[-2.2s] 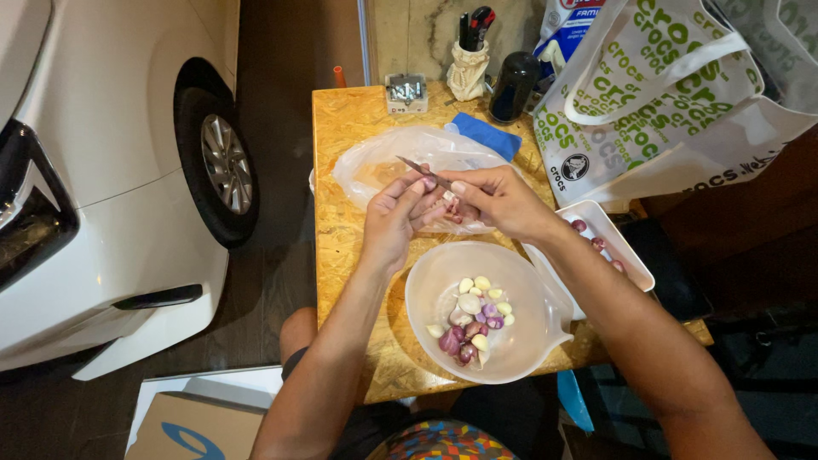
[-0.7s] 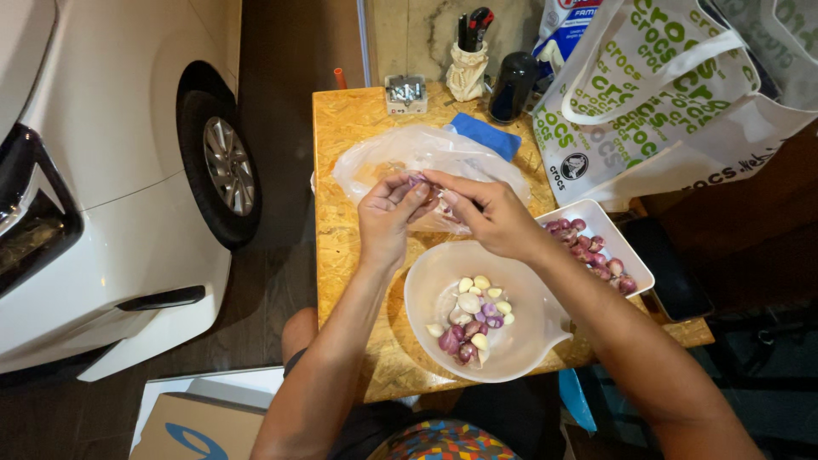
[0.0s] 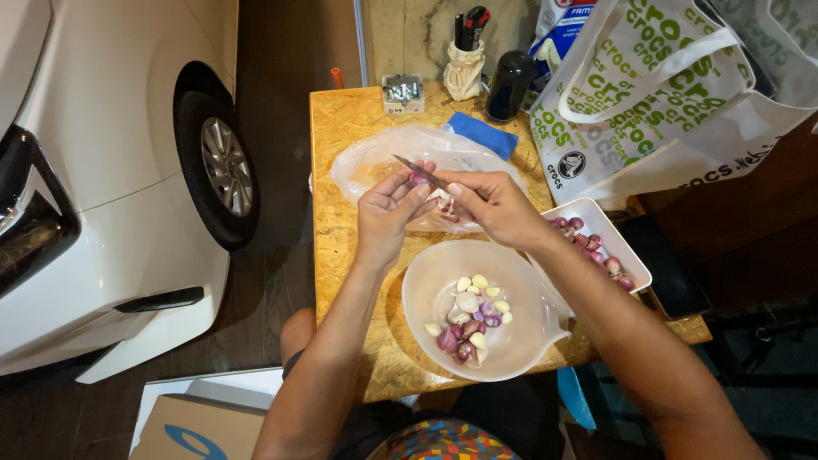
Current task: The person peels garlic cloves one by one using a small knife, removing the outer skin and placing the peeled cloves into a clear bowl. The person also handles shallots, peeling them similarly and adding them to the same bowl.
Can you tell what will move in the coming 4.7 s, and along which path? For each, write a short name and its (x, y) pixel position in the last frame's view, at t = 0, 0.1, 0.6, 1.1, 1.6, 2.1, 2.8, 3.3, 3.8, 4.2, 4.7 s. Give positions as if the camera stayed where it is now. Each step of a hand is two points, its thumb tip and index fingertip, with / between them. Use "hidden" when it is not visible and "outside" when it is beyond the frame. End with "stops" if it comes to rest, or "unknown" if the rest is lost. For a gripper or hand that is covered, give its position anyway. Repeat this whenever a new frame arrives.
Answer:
small kitchen knife: (427, 175) (427, 175) (433, 187) (433, 188) (415, 165) (413, 163) (449, 153) (464, 145) (463, 152) (438, 180) (436, 176)
small purple shallot: (419, 180) (420, 181) (419, 184) (422, 187) (422, 176) (425, 173) (438, 188) (431, 186) stops
left hand: (419, 188)/(423, 168) (422, 189)/(422, 170) (419, 192)/(410, 183) (420, 195)/(415, 183) (416, 185)/(422, 169) (412, 182)/(414, 167) (429, 192)/(439, 182) (422, 188)/(431, 179) (422, 188)/(437, 187) (425, 189)/(440, 186) (418, 186)/(430, 176)
right hand: (451, 189)/(431, 176) (449, 191)/(430, 177) (447, 200)/(424, 178) (451, 196)/(429, 179) (452, 189)/(431, 172) (449, 194)/(431, 162) (445, 185)/(443, 164) (461, 178)/(452, 170) (457, 184)/(457, 178) (439, 197)/(442, 187) (460, 194)/(447, 164)

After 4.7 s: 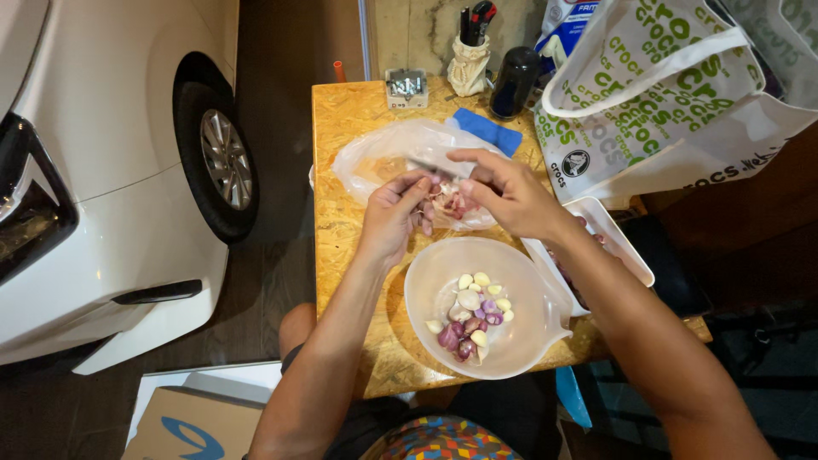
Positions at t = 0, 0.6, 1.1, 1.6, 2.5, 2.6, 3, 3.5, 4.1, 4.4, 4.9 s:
small kitchen knife: (441, 172) (431, 183) (444, 172) (433, 179) (471, 164) (461, 156) (429, 184) (429, 186) (433, 176) (431, 173) (451, 160)
small purple shallot: hidden hidden (404, 186) hidden hidden hidden hidden hidden (391, 201) stops
left hand: (423, 182)/(435, 173) (426, 188)/(434, 177) (418, 183)/(426, 169) (414, 183)/(420, 173) (412, 181)/(420, 178) (414, 182)/(421, 179) (409, 182)/(416, 175) (416, 187)/(421, 173) (418, 183)/(423, 174) (419, 182)/(424, 173) (432, 191)/(437, 185)
right hand: (465, 191)/(452, 161) (459, 196)/(437, 174) (465, 181)/(442, 181) (456, 187)/(434, 180) (464, 179)/(466, 175) (462, 182)/(469, 173) (447, 196)/(427, 167) (452, 199)/(428, 167) (454, 190)/(432, 173) (457, 186)/(436, 172) (465, 183)/(450, 170)

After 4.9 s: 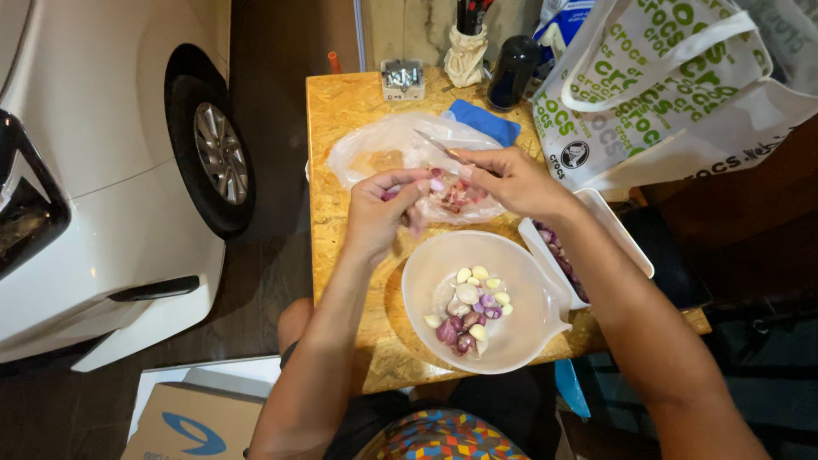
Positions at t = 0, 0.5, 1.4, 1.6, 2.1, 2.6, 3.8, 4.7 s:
small kitchen knife: (446, 151) (453, 161) (424, 177) (427, 174) (428, 171) (416, 161) (435, 157) (446, 140)
small purple shallot: (435, 185) (432, 300) stops
small purple shallot: (389, 195) (394, 192) (418, 168) stops
left hand: (427, 182)/(432, 177) (419, 184)/(427, 178) (420, 180)/(412, 165) (424, 182)/(419, 165) (420, 182)/(418, 167) (424, 180)/(417, 165) (421, 174)/(425, 161) (412, 176)/(416, 164)
right hand: (461, 174)/(445, 161) (454, 187)/(475, 176) (450, 175)/(430, 155) (447, 187)/(427, 154) (451, 187)/(430, 158) (444, 183)/(429, 161) (455, 164)/(432, 168) (466, 148)/(449, 154)

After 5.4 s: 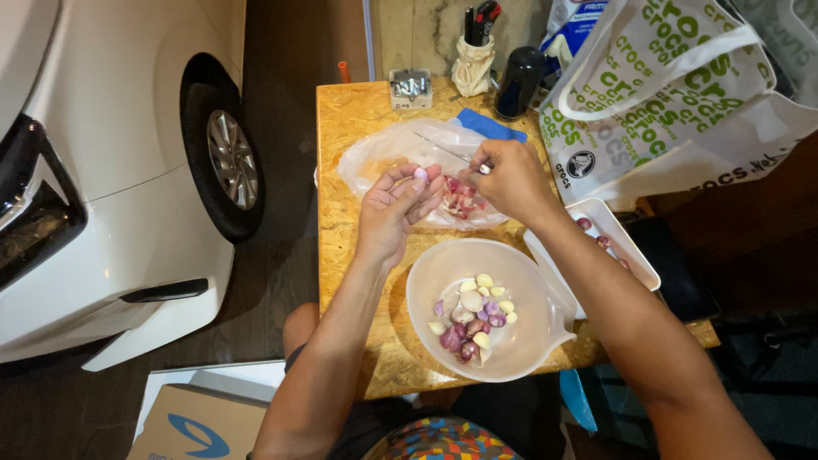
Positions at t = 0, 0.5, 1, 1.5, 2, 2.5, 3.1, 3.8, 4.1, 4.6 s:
small kitchen knife: (455, 155) (448, 160) (430, 173) (436, 162) (424, 172) (417, 158) (449, 155) (448, 148) (427, 170) (447, 167)
right hand: (465, 173)/(476, 170) (451, 184)/(458, 166) (455, 185)/(431, 165) (458, 178)/(438, 160) (447, 192)/(431, 160) (449, 183)/(432, 164) (469, 167)/(447, 162) (462, 168)/(449, 156) (444, 191)/(424, 163) (461, 180)/(449, 170)

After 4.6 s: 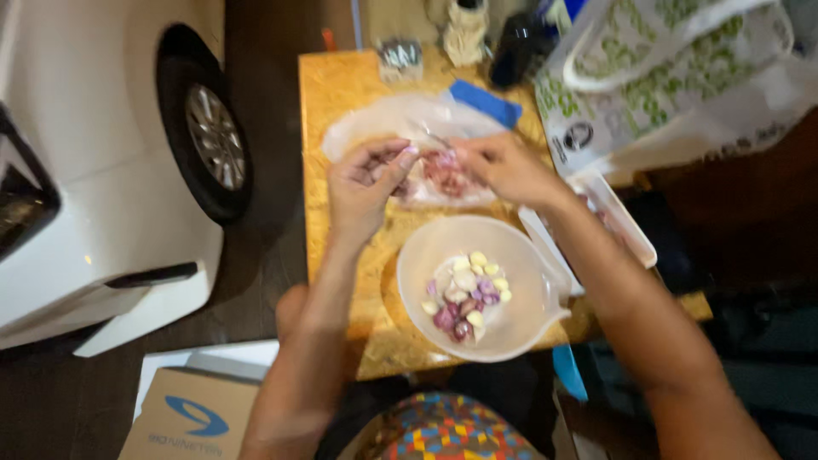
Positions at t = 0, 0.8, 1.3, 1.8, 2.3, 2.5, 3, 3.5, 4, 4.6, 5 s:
small kitchen knife: (441, 143) (444, 142) (447, 144) (447, 146) (474, 128) (454, 134) (428, 142) (419, 152) (426, 154) (425, 149) (417, 135)
small purple shallot: (410, 151) (500, 267) stops
garlic clove: (465, 279) hidden hidden hidden (429, 162) (437, 161) (416, 149) (427, 150) stops
left hand: (412, 161)/(412, 147) (447, 319)/(449, 301) (436, 281)/(438, 275) (448, 287)/(451, 272) (424, 153)/(426, 147) (424, 151)/(439, 148) (421, 157)/(431, 143) (425, 161)/(439, 165) (431, 161)/(442, 162) (432, 162)/(443, 165) (430, 159)/(442, 152)
right hand: (456, 156)/(443, 146) (449, 170)/(466, 152) (455, 170)/(465, 150) (452, 170)/(465, 152) (462, 163)/(459, 146) (442, 167)/(443, 150) (453, 160)/(444, 130) (448, 171)/(430, 136) (448, 170)/(433, 141) (452, 168)/(433, 140) (441, 154)/(425, 135)

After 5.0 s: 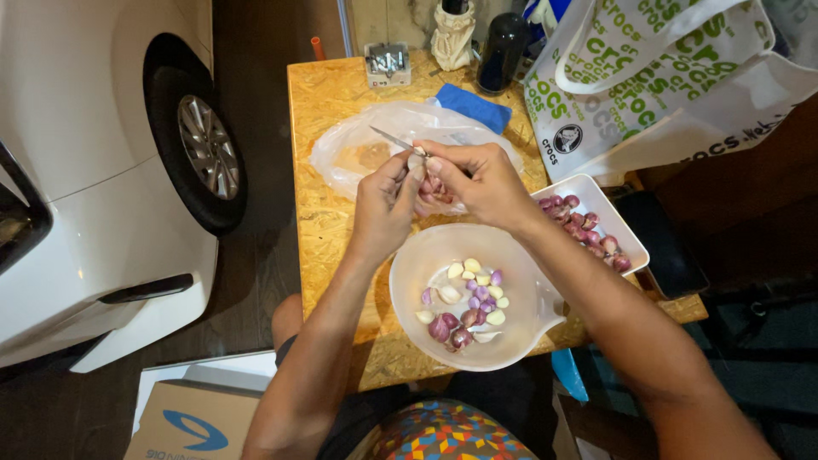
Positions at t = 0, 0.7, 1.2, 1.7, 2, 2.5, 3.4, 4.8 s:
small kitchen knife: (406, 146) (430, 141) (435, 144) (444, 140) (409, 154) (438, 128) (445, 122) (438, 127)
garlic clove: (417, 164) (419, 163) (406, 174) (401, 158) (399, 155) (420, 159) (427, 164) (425, 170)
left hand: (421, 170)/(433, 162) (411, 164)/(418, 148) (396, 180)/(399, 166) (395, 168)/(393, 154) (395, 162)/(395, 154) (413, 173)/(417, 157) (422, 173)/(425, 161) (414, 168)/(422, 162)
right hand: (432, 164)/(415, 145) (449, 146)/(450, 171) (452, 145)/(449, 167) (442, 161)/(452, 154) (437, 171)/(416, 142) (431, 162)/(427, 162) (443, 157)/(439, 160) (434, 157)/(436, 162)

